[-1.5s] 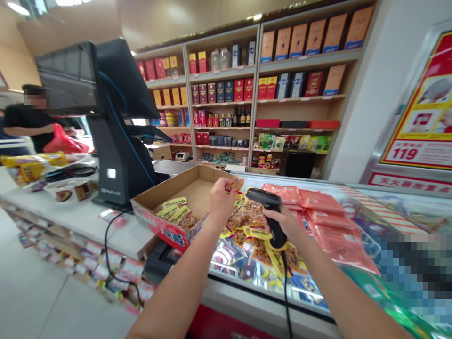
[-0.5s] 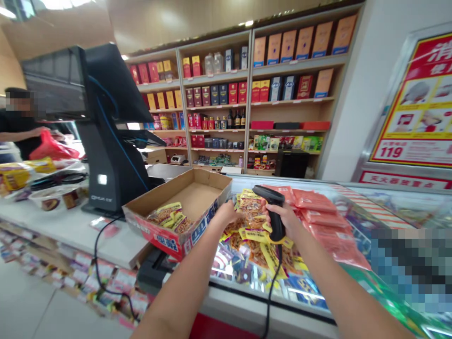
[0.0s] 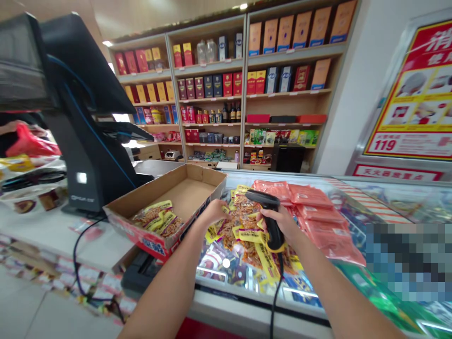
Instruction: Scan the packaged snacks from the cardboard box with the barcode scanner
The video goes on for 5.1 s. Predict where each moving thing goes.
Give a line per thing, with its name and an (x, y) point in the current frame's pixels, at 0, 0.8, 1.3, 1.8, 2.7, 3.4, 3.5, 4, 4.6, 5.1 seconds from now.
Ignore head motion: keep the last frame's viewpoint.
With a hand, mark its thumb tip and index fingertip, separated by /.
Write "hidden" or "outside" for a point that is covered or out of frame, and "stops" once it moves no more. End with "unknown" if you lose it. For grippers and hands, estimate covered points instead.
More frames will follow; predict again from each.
black barcode scanner: (270, 212) (269, 212) (267, 214) (265, 214) (223, 211) (278, 207) (275, 208) (273, 211) stops
yellow snack packet: (230, 209) (234, 198) (234, 197) (233, 196) hidden (166, 222) stops
yellow snack packet: hidden hidden hidden hidden hidden (243, 200) (243, 200) (239, 194) (234, 186) (236, 187)
left hand: (230, 218)/(227, 210) (229, 196)/(226, 202) (229, 196)/(226, 202) (228, 195)/(227, 198) (182, 178)/(178, 169) (241, 203)/(240, 200) (240, 202)/(238, 202) (235, 198)/(233, 203) (232, 190)/(229, 196) (233, 191)/(230, 196)
right hand: (259, 211)/(260, 216) (260, 211)/(260, 219) (258, 213)/(260, 218) (254, 212)/(256, 217) (211, 212)/(215, 219) (267, 205)/(270, 212) (265, 206)/(268, 214) (262, 208)/(266, 216) (262, 212)/(266, 219) (261, 214)/(265, 219)

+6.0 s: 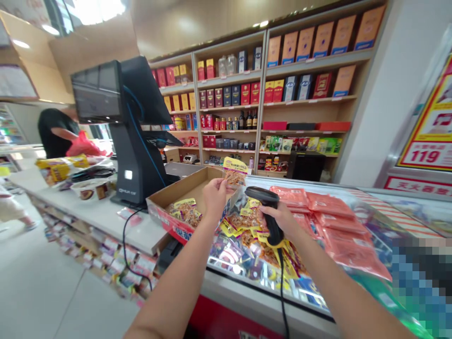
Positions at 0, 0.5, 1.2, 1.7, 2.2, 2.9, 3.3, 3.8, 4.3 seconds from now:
black barcode scanner: (269, 207) (252, 206) (293, 210) (283, 219) (282, 220) (283, 220) (270, 210) (251, 206) (294, 205)
yellow snack packet: (234, 173) (220, 188) (200, 208) (200, 208) (200, 208) (200, 208) (200, 208) hidden hidden
yellow snack packet: hidden hidden (244, 209) (249, 202) (249, 204) (249, 203) (237, 186) (207, 204) (208, 208)
left hand: (226, 180)/(228, 182) (215, 196)/(221, 193) (247, 218)/(244, 203) (250, 202)/(245, 201) (252, 203)/(245, 203) (251, 204)/(245, 203) (234, 190)/(231, 187) (202, 191)/(202, 182) (257, 210)/(250, 206)
right hand: (258, 208)/(261, 216) (242, 206)/(244, 213) (283, 207)/(283, 211) (276, 218)/(276, 223) (274, 220)/(275, 227) (274, 219)/(275, 224) (261, 211)/(262, 216) (240, 207)/(242, 211) (283, 204)/(284, 210)

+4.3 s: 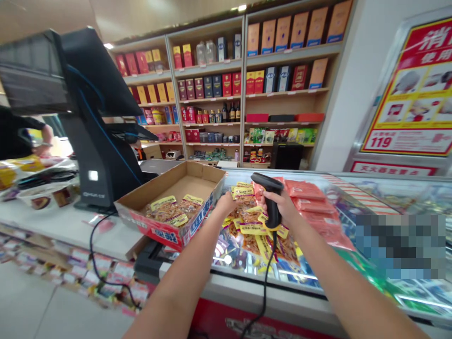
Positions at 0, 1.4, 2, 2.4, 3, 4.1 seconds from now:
black barcode scanner: (271, 194) (269, 207) (267, 207) (239, 200) (248, 198) (268, 207)
yellow snack packet: (241, 198) (237, 184) (235, 184) (200, 173) hidden hidden
left hand: (240, 202)/(233, 199) (231, 185)/(227, 190) (229, 186)/(226, 190) (192, 176)/(190, 181) (218, 187)/(220, 181) (223, 186)/(223, 190)
right hand: (262, 194)/(263, 199) (259, 208)/(263, 215) (257, 206)/(260, 214) (227, 201)/(232, 209) (238, 199)/(241, 206) (259, 208)/(263, 215)

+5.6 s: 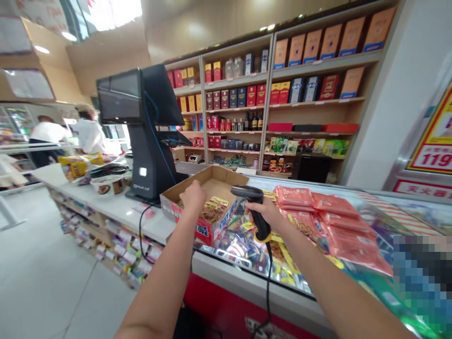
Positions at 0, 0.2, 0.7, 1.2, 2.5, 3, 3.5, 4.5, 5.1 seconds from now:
black barcode scanner: (255, 204) (264, 205) (301, 208) (301, 215) (297, 217) (263, 203) (270, 207) (302, 210) (301, 212)
yellow snack packet: hidden hidden (265, 203) (260, 189) (262, 192) (228, 180) hidden hidden hidden
left hand: (205, 187)/(203, 185) (218, 185)/(219, 181) (263, 199)/(258, 203) (252, 189)/(251, 191) (253, 191)/(253, 193) (220, 180)/(219, 178) (235, 188)/(239, 184) unknown
right hand: (246, 205)/(248, 212) (254, 206)/(256, 213) (292, 205)/(294, 212) (289, 213)/(292, 221) (287, 215)/(289, 223) (253, 202)/(256, 210) (260, 206)/(262, 214) (292, 208)/(293, 216) (291, 210)/(293, 218)

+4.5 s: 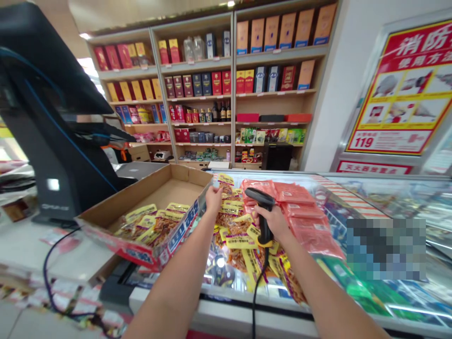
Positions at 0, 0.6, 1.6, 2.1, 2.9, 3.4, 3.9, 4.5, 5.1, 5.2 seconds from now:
black barcode scanner: (263, 208) (262, 210) (221, 207) (240, 204) (254, 217) (252, 222) (252, 222) (235, 204) (257, 207) (286, 208)
yellow snack packet: hidden (235, 180) (178, 178) (152, 207) (152, 207) (152, 207) (152, 207) hidden hidden hidden
yellow snack packet: hidden hidden hidden (221, 206) (218, 194) (219, 194) (219, 194) (196, 181) (154, 204) (154, 204)
bunch of yellow snack packets: hidden hidden hidden hidden (264, 281) (264, 281) (264, 281) (264, 281) (264, 281) (281, 285)
right hand: (254, 207)/(255, 215) (252, 210)/(255, 218) (209, 209)/(212, 218) (229, 204)/(231, 212) (244, 218)/(247, 227) (240, 223)/(246, 232) (241, 222)/(246, 232) (223, 205)/(225, 214) (247, 204)/(247, 208) (273, 205)/(272, 211)

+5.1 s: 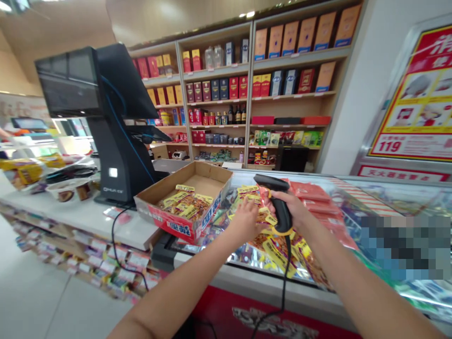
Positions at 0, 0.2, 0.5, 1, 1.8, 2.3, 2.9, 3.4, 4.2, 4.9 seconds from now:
black barcode scanner: (278, 195) (304, 198) (311, 208) (316, 243) (283, 193) (282, 200) (278, 203) (281, 202) (278, 204) (250, 198)
bunch of yellow snack packets: (292, 256) (298, 257) (282, 218) (262, 218) (258, 228) stops
yellow snack packet: hidden hidden hidden hidden (251, 193) (250, 197) (250, 198) (248, 192) (241, 189) (214, 177)
left hand: (266, 224)/(261, 209) (321, 273)/(318, 244) (298, 264)/(305, 253) (249, 211)/(249, 214) (269, 220)/(261, 220) (245, 194)/(241, 197) (249, 206)/(245, 206) (243, 190)/(241, 191) (234, 185)/(233, 189) (208, 176)/(207, 176)
right hand: (270, 192)/(269, 196) (292, 195)/(291, 200) (300, 205)/(301, 213) (305, 235)/(304, 239) (275, 191)/(278, 198) (273, 201)/(277, 204) (269, 205)/(273, 206) (271, 203)/(275, 205) (270, 208)/(275, 210) (242, 199)/(247, 206)

